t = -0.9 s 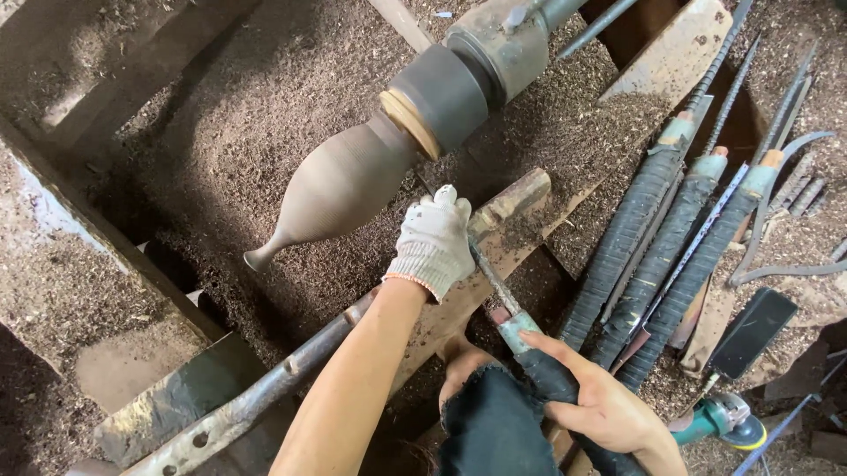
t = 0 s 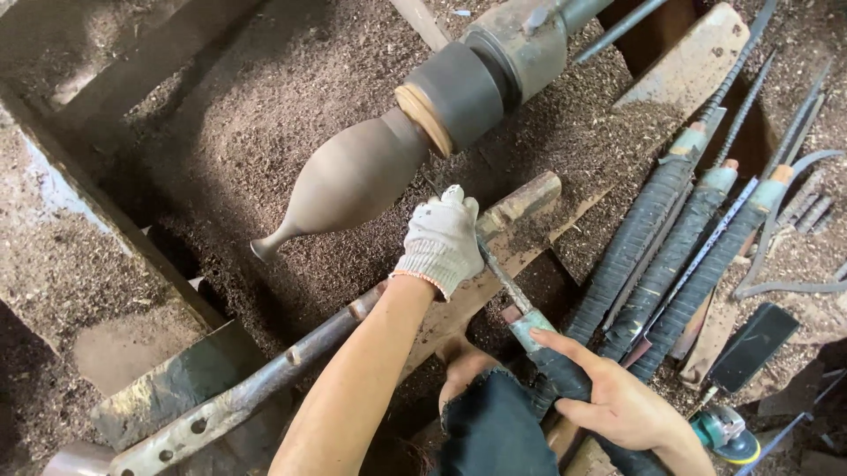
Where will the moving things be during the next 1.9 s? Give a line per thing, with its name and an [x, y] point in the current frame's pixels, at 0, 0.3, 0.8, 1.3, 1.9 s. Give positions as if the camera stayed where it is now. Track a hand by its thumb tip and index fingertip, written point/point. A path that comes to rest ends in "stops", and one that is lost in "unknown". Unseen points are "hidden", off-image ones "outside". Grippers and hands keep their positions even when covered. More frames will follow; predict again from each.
right hand: [563, 405]/[534, 335] [566, 405]/[536, 333] [553, 413]/[528, 340] [560, 414]/[531, 337] [580, 408]/[550, 335]

